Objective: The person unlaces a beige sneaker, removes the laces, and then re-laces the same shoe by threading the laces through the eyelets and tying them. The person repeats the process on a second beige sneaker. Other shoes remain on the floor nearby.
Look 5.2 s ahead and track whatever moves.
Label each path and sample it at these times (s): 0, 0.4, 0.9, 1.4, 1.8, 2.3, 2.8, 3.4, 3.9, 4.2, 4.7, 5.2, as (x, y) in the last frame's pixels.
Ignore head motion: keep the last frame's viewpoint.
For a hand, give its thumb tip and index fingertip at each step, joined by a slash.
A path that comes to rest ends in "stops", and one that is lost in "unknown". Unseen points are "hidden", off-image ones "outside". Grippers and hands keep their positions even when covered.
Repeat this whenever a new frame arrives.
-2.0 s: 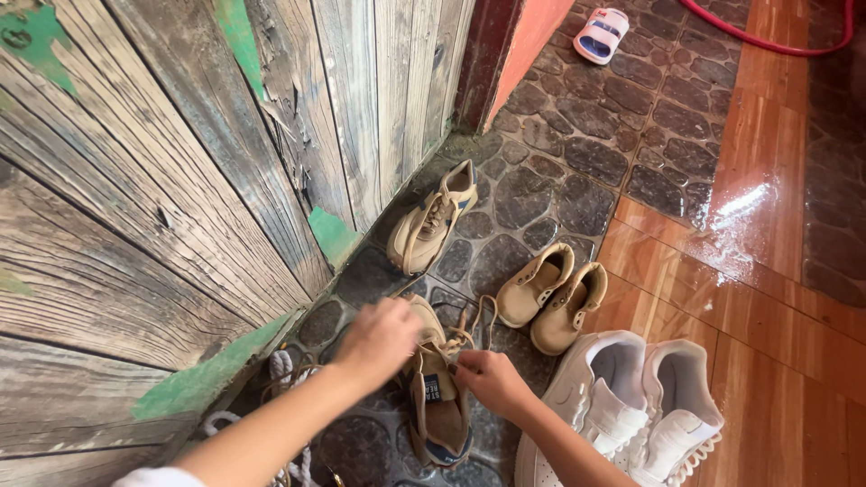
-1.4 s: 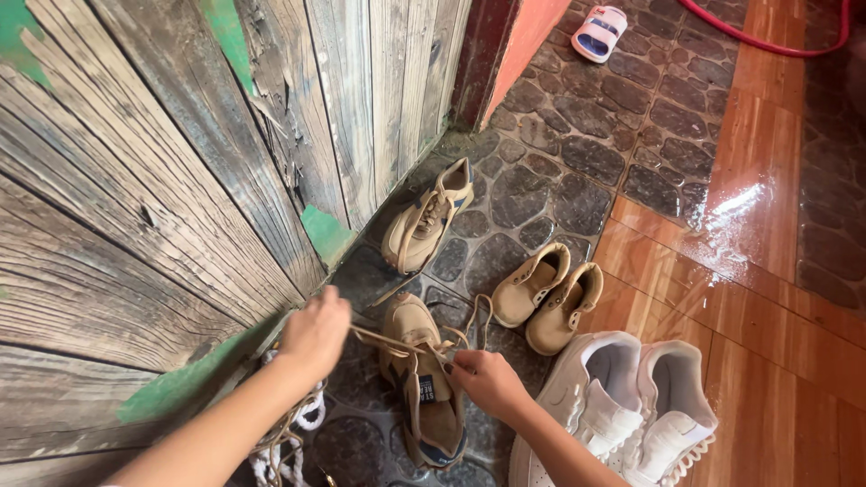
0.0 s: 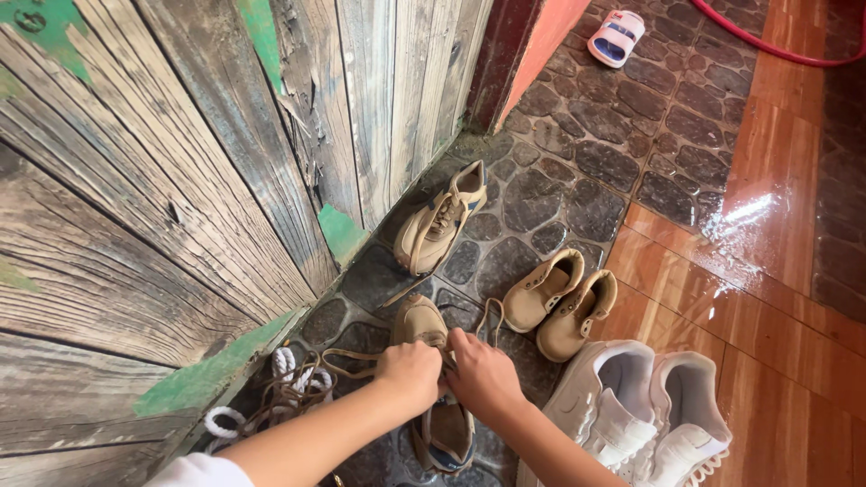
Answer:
beige sneaker with blue stripes: (434, 386) (436, 382) (435, 375) (439, 380) (435, 387) (435, 384) (437, 386) (434, 383) (436, 384) (432, 375) (425, 367) (431, 375)
tan shoelace: (441, 346) (449, 350) (433, 340) (445, 343) (435, 342) (466, 341) (433, 339) (431, 340) (473, 341) (467, 332) (456, 326) (440, 336)
left hand: (442, 384)/(426, 376) (411, 370)/(404, 372) (419, 365)/(408, 366) (420, 366)/(413, 369) (423, 368)/(411, 367) (419, 369)/(409, 374) (421, 370)/(409, 367) (420, 371)/(406, 372) (421, 372)/(408, 378) (419, 360)/(408, 364) (421, 330)/(427, 331) (411, 352)/(404, 343)
right hand: (446, 371)/(455, 345) (466, 356)/(471, 334) (451, 352)/(442, 338) (469, 334)/(471, 330) (442, 359)/(436, 346) (519, 304)/(525, 304) (445, 346)/(437, 340) (441, 359)/(432, 340) (522, 315)/(520, 305) (451, 366)/(463, 356) (456, 351)/(453, 350) (459, 353)/(455, 351)

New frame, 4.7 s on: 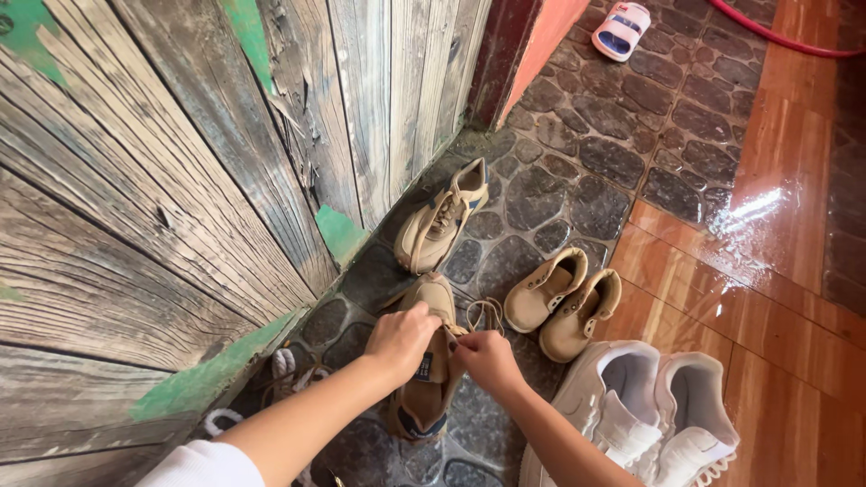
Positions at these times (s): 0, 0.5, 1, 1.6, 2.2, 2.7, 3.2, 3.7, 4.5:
beige sneaker with blue stripes: (429, 365) (434, 374) (441, 365) (441, 372) (445, 372) (442, 365) (442, 365) (438, 332) (445, 374)
tan shoelace: (460, 325) (444, 335) (437, 325) (460, 330) (468, 325) (417, 312) (424, 301) (464, 331) (451, 323)
left hand: (425, 329)/(431, 330) (415, 350)/(408, 341) (404, 318)/(412, 328) (427, 315)/(431, 312) (447, 330)/(451, 326) (347, 266)/(352, 269) (379, 238)/(389, 238) (456, 382)/(467, 388) (432, 309)/(433, 304)
right hand: (460, 350)/(457, 348) (463, 352)/(459, 350) (476, 351)/(476, 351) (471, 347)/(472, 343) (472, 351)/(474, 348) (475, 348)/(476, 347) (470, 347)/(473, 347) (467, 347)/(472, 346) (462, 357)/(462, 349)

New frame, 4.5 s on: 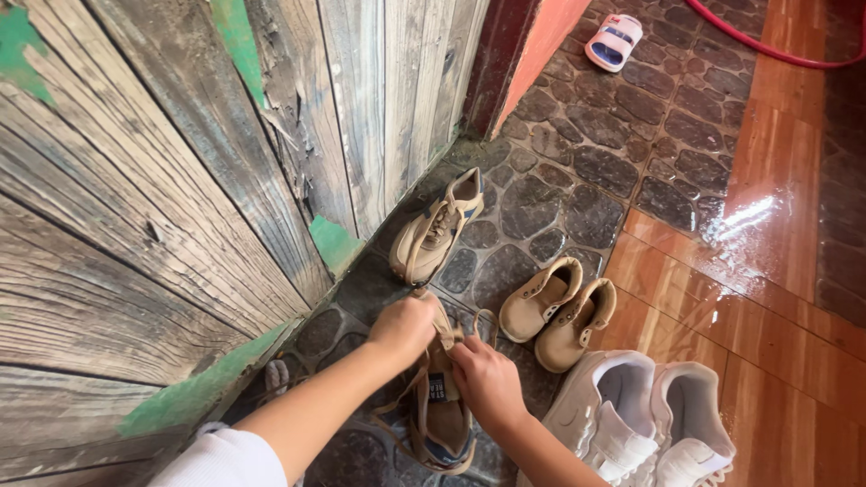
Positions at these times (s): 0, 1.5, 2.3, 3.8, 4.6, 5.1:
beige sneaker with blue stripes: (438, 384) (432, 381) (440, 386) (439, 383) (449, 384) (456, 390)
tan shoelace: (444, 331) (414, 353) (419, 351) (402, 379) (432, 397) (431, 395)
left hand: (425, 318)/(426, 312) (406, 274)/(409, 273) (422, 312)/(427, 311) (363, 279)/(359, 283) (421, 378)/(436, 366) (403, 355)/(423, 340)
right hand: (455, 366)/(456, 358) (461, 367)/(457, 362) (467, 371)/(461, 367) (476, 375)/(465, 366) (462, 364)/(455, 361) (456, 367)/(434, 356)

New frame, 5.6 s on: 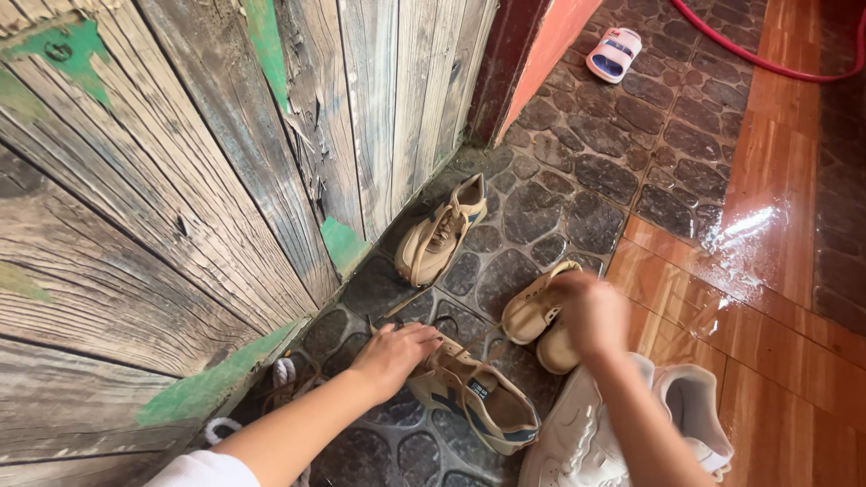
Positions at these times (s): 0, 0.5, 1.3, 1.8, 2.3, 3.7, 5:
tan shoelace: (474, 345) (468, 347) (484, 329) (451, 340) (472, 331) (461, 325) hidden
left hand: (420, 355)/(435, 345) (406, 368)/(434, 347) (407, 376)/(431, 347) (407, 370)/(431, 349) (405, 371)/(430, 348) (401, 317)/(419, 305) (403, 298)/(412, 283)
right hand: (568, 296)/(551, 281) (505, 335)/(489, 327) (542, 286)/(543, 283) (460, 358)/(447, 352) (503, 316)/(489, 291) (482, 330)/(483, 318) (443, 229)/(460, 203)

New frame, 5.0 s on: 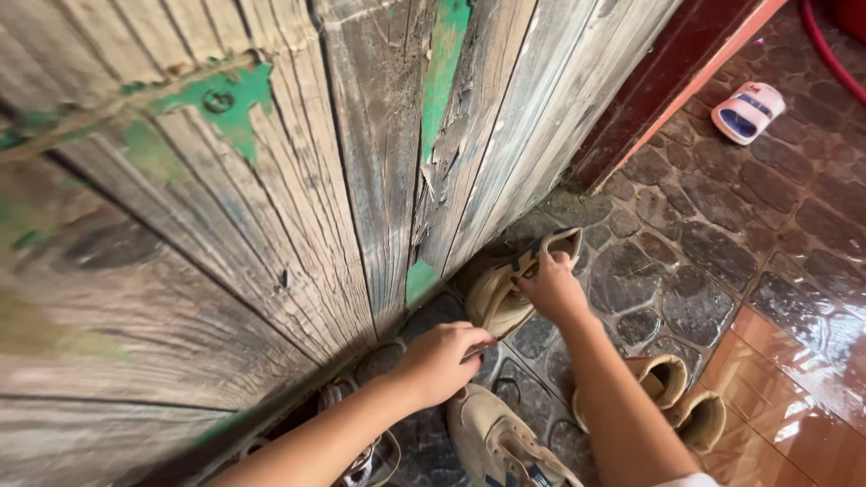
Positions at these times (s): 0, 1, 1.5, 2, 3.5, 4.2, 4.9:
beige sneaker with blue stripes: (503, 444) (508, 467) (523, 306) (550, 326) (570, 348) stops
beige sneaker with blue stripes: (518, 287) (658, 337) (651, 406) (532, 451) outside outside (510, 474)
left hand: (476, 359)/(488, 342) outside (542, 312)/(542, 298) (562, 335)/(566, 313) (478, 453)/(494, 456) (470, 451)/(488, 456) (471, 454)/(483, 453)
right hand: (521, 278)/(545, 252) (727, 320)/(717, 305) (708, 386)/(692, 366) (547, 454)/(537, 441) (509, 479)/(508, 468) (528, 461)/(522, 458) (522, 460)/(505, 453)

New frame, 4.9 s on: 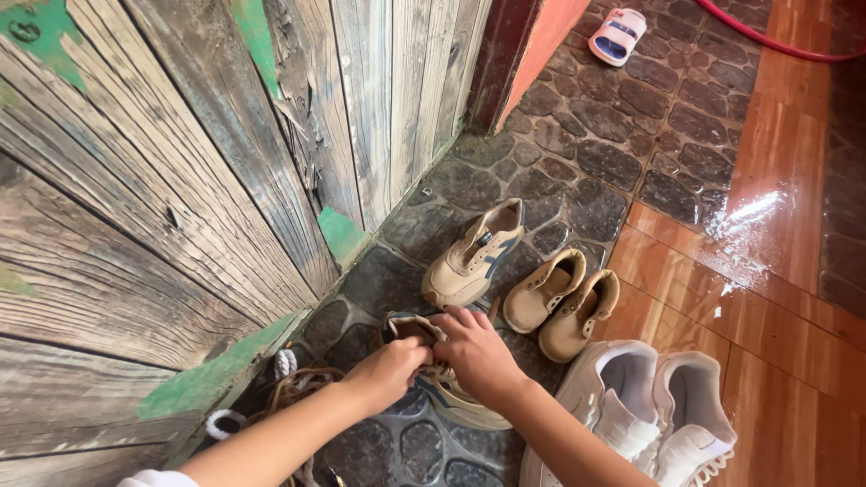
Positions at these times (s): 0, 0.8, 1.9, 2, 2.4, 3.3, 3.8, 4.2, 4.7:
beige sneaker with blue stripes: (448, 377) (448, 378) (440, 362) (442, 363) (442, 375) (437, 378) (428, 371) (429, 367) (420, 372)
left hand: (410, 369)/(421, 366) (406, 367)/(416, 363) (415, 330)/(411, 335) (418, 336)/(413, 341) (426, 358)/(422, 360) (430, 356)/(422, 357) (409, 354)/(401, 355) (414, 372)/(407, 347) (445, 359)/(431, 357)
right hand: (452, 360)/(437, 359) (445, 358)/(440, 354) (452, 378)/(452, 372) (457, 389)/(458, 381) (445, 365)/(460, 356) (446, 363)/(449, 358) (488, 357)/(502, 332) (436, 373)/(438, 368) (421, 406)/(418, 393)

